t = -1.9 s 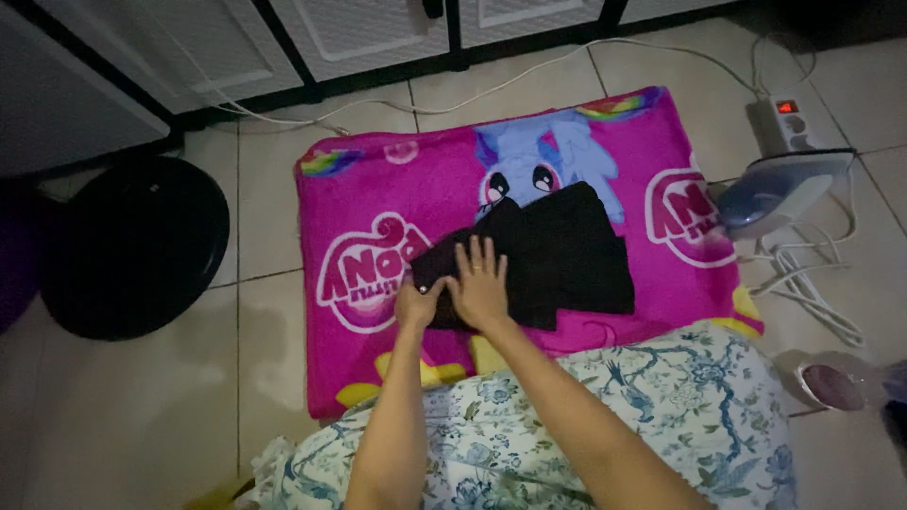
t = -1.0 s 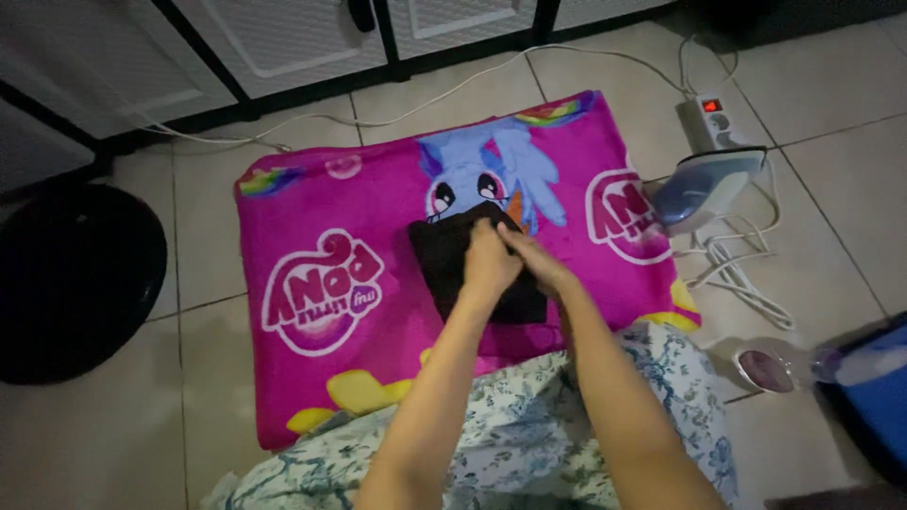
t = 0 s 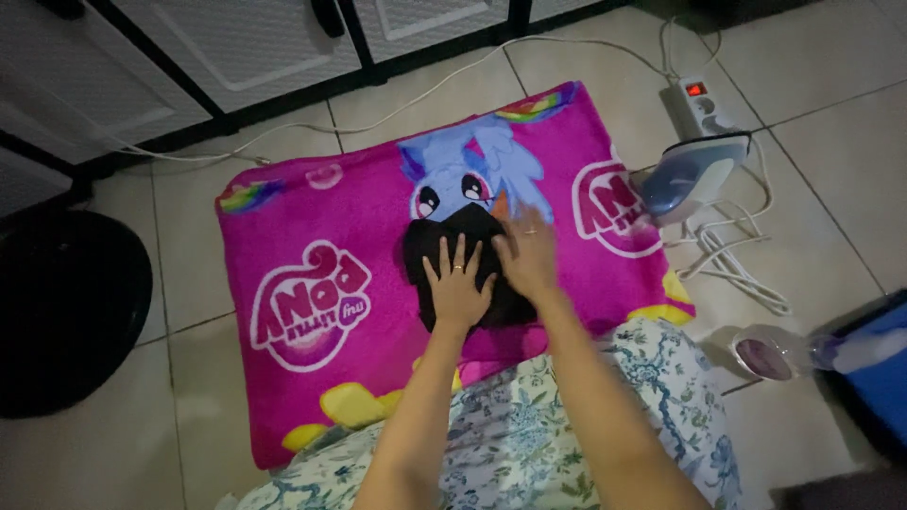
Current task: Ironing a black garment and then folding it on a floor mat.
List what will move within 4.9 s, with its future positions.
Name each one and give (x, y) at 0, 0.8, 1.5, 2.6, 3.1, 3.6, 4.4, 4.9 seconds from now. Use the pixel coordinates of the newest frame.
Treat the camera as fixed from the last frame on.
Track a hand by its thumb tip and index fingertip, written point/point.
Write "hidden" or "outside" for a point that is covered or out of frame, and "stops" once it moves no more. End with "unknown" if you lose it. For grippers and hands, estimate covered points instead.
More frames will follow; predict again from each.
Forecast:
black garment with white buttons: (473, 266) (467, 264) (445, 285) (420, 295) (415, 307) (424, 308) stops
left hand: (493, 274)/(479, 239) (445, 270)/(425, 254) (338, 281)/(381, 265) (339, 314)/(325, 310) (329, 331)/(317, 332) (310, 333)/(322, 333) (319, 338)/(324, 337) (321, 328)/(312, 340)
right hand: (502, 232)/(518, 204) (499, 244)/(516, 240) (388, 313)/(384, 265) (469, 271)/(492, 246) (491, 252)/(499, 234) (480, 229)/(502, 214) (454, 253)/(456, 234) (499, 214)/(512, 208)

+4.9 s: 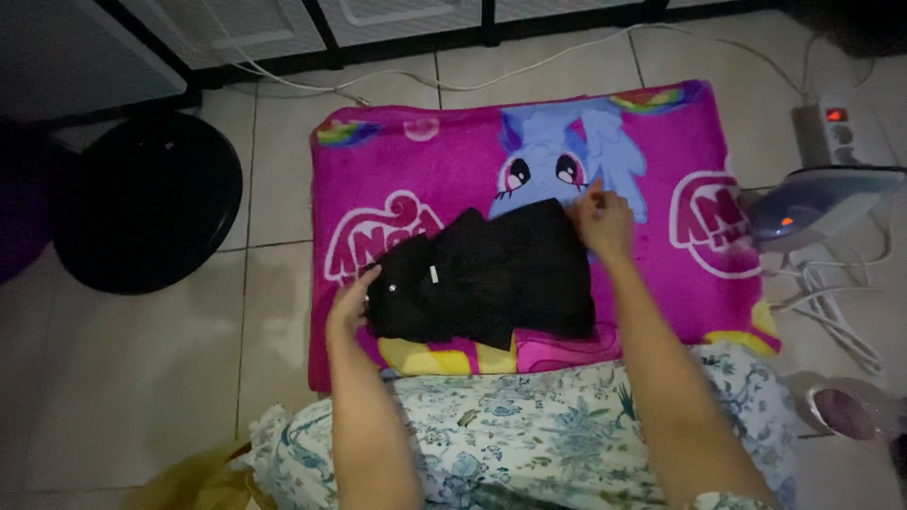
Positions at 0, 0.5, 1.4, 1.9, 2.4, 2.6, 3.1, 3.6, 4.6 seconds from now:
black garment with white buttons: (485, 278) (485, 276) (449, 286) (455, 273) (455, 273) (452, 276) (449, 277) (503, 283) (524, 271)
left hand: (380, 270)/(366, 280) (359, 266)/(357, 268) (454, 307)/(423, 261) (310, 280)/(280, 286) (320, 286)/(302, 301) (303, 280)/(281, 285) (278, 279)/(253, 280) (563, 236)/(534, 222) (521, 279)/(510, 243)
right hand: (581, 198)/(596, 195) (427, 290)/(441, 266) (490, 273)/(504, 242) (424, 249)/(427, 218) (429, 268)/(436, 234) (429, 270)/(435, 237) (434, 262)/(435, 238) (595, 212)/(553, 240) (607, 250)/(608, 236)

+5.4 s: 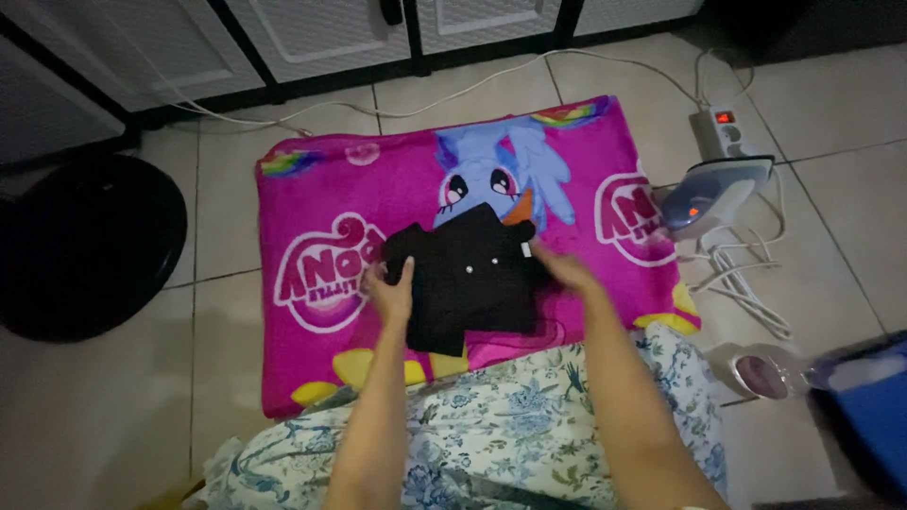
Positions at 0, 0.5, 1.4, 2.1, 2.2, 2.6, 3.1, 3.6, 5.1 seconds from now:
black garment with white buttons: (462, 278) (467, 266) (468, 293) (478, 290) (476, 289) (472, 294) (476, 298) (439, 310) (465, 265)
left hand: (406, 259)/(376, 255) (431, 291)/(410, 286) (448, 275)/(431, 272) (464, 257)/(464, 233) (460, 250)/(457, 226) (440, 237)/(441, 229) (449, 278)/(439, 275) (395, 310)/(383, 288) (354, 282)/(318, 267)
right hand: (533, 244)/(542, 255) (498, 235)/(511, 205) (493, 283)/(504, 281) (499, 256)/(498, 242) (500, 255)/(497, 240) (511, 256)/(508, 237) (510, 269)/(503, 266) (420, 396)/(404, 370) (559, 266)/(565, 213)

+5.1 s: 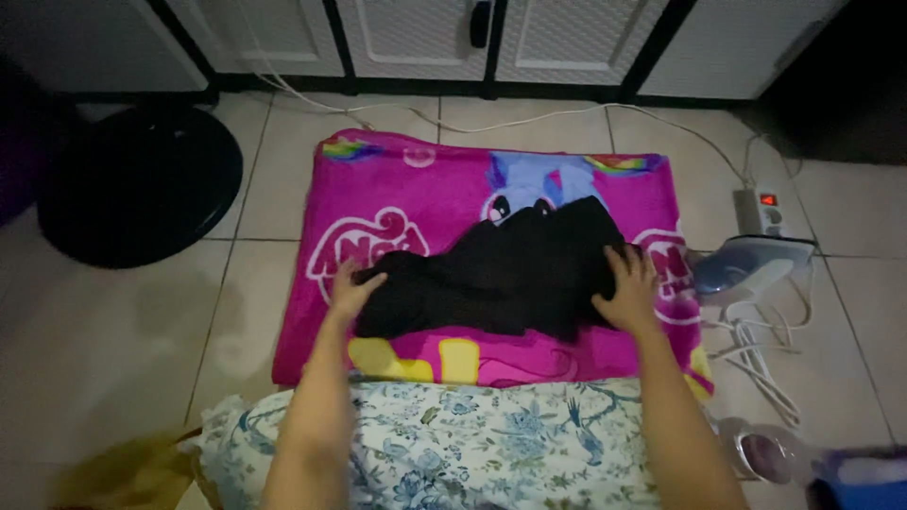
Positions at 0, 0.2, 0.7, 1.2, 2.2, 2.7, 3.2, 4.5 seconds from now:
black garment with white buttons: (499, 278) (502, 279) (508, 274) (517, 281) (499, 305) (501, 299) (512, 306) (502, 302)
left hand: (386, 272)/(353, 250) (396, 274)/(371, 237) (367, 300)/(377, 292) (391, 286)/(370, 297) (386, 300)/(377, 280) (374, 285)/(362, 279) (362, 298)/(357, 288) (439, 318)/(432, 277)
right hand: (593, 297)/(610, 246) (578, 300)/(574, 252) (623, 301)/(603, 256) (657, 254)/(674, 252) (557, 254)/(543, 214) (604, 249)/(607, 245) (437, 303)/(429, 262) (532, 292)/(539, 259)

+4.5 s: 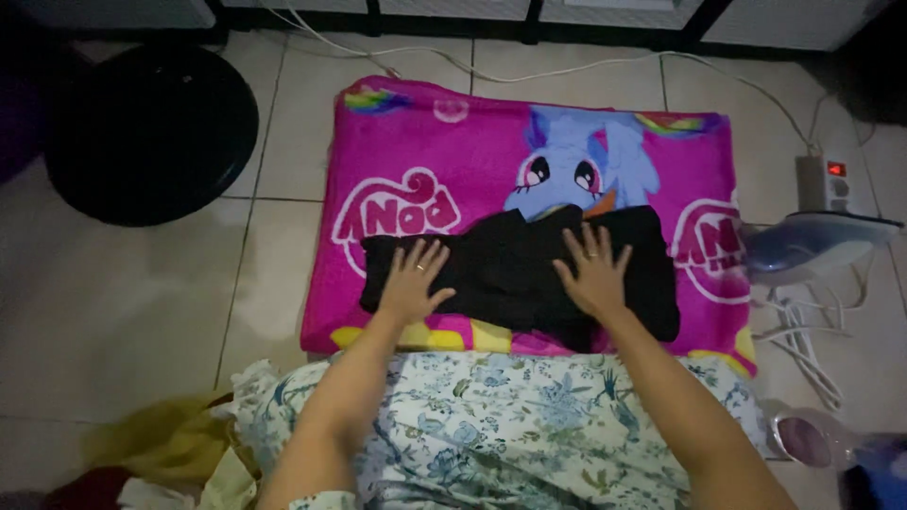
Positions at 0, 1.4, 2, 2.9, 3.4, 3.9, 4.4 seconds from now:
black garment with white buttons: (522, 275) (515, 275) (518, 275) (492, 265) (478, 265) (484, 264) (540, 279)
left hand: (454, 290)/(447, 246) (565, 307)/(547, 262) (591, 276)/(554, 236) (418, 237)/(439, 251) (435, 253)/(432, 246) (448, 246)/(450, 242) (563, 241)/(570, 227)
right hand: (554, 265)/(564, 229) (623, 265)/(621, 264) (633, 262)/(631, 255) (418, 295)/(419, 271) (577, 249)/(593, 245) (574, 260)/(588, 243) (751, 307)/(735, 281)

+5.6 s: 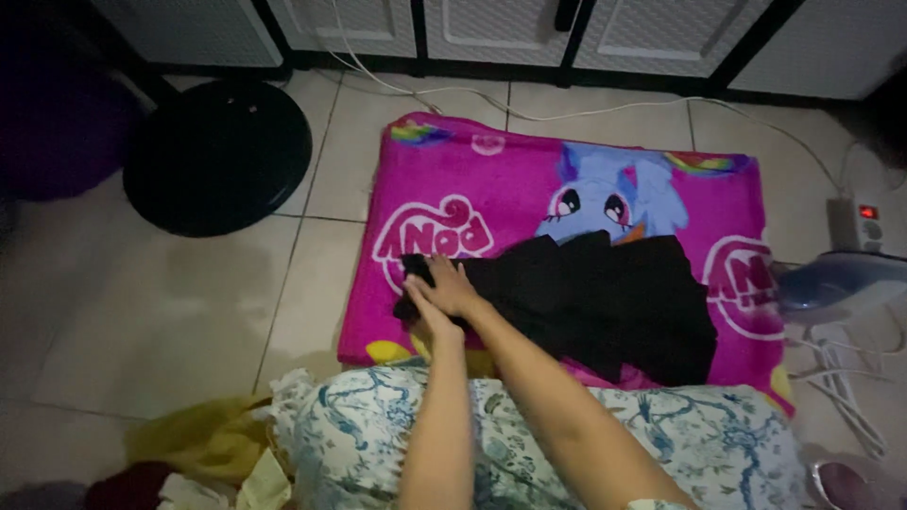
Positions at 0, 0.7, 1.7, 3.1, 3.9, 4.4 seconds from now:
black garment with white buttons: (567, 302) (623, 299) (616, 287) (611, 287) (593, 286) (549, 284)
left hand: (406, 286)/(419, 285) (583, 273)/(551, 236) (631, 292)/(625, 255) (604, 295)/(592, 257) (568, 275)/(553, 267) (523, 332)/(450, 335)
right hand: (408, 281)/(426, 254) (611, 254)/(548, 238) (699, 281)/(689, 275) (714, 272)/(747, 269) (645, 263)/(653, 267) (626, 228)/(637, 216)

